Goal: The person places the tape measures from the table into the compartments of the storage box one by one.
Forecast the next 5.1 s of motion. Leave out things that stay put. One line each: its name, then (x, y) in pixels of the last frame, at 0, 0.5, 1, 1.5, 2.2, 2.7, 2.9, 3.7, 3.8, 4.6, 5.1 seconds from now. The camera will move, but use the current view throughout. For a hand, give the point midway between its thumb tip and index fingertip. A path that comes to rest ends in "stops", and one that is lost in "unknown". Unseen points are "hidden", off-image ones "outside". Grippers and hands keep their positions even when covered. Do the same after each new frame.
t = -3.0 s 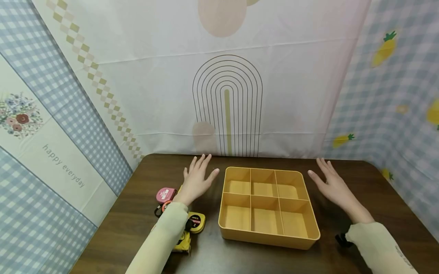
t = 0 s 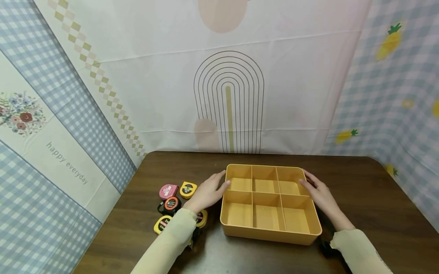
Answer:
left hand: (229, 176) (221, 170) (210, 166) (198, 164) (171, 172) (165, 180) (165, 183) (168, 189) (168, 190) (169, 192) (171, 192)

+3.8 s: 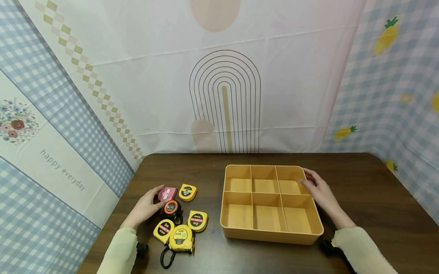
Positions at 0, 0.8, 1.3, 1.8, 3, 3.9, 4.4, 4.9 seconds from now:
pink tape measure: (167, 194) (168, 195) (168, 194) (168, 195) (165, 195) (164, 191) (164, 185) (167, 179)
left hand: (167, 193) (167, 195) (170, 195) (170, 195) (169, 196) (169, 192) (169, 186) (172, 179)

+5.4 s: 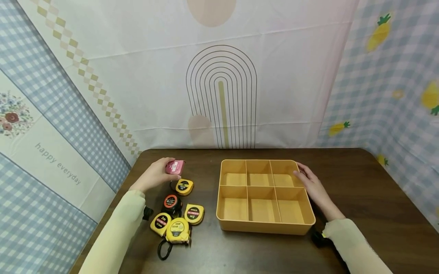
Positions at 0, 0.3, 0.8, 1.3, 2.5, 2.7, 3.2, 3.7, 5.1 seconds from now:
pink tape measure: (174, 167) (181, 167) (191, 164) (201, 163) (220, 159) (224, 157) (234, 155) (248, 153) (281, 143)
left hand: (179, 168) (186, 167) (196, 165) (206, 164) (225, 163) (228, 161) (238, 158) (252, 156) (285, 146)

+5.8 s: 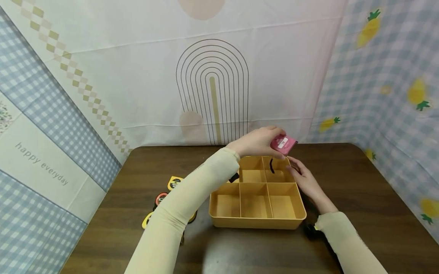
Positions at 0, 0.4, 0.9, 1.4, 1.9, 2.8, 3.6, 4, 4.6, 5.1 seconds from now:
pink tape measure: (283, 144) (282, 153) (280, 159) (278, 164) stops
left hand: (287, 147) (286, 155) (284, 161) (281, 165) stops

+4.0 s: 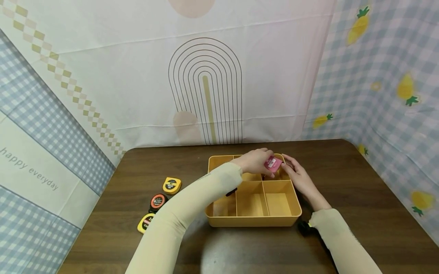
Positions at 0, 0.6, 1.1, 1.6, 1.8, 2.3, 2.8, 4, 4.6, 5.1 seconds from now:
pink tape measure: (273, 164) (274, 165) (274, 164) (273, 173) (269, 175) stops
left hand: (276, 166) (277, 167) (277, 166) (275, 168) (277, 164) (277, 162) (276, 161) (262, 156) (254, 158) (250, 159)

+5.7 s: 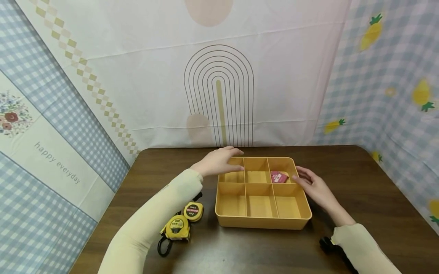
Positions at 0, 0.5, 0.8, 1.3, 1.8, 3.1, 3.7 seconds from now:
left hand: (245, 161) (233, 160) (225, 161) (214, 163) (200, 163) (180, 165) (183, 172)

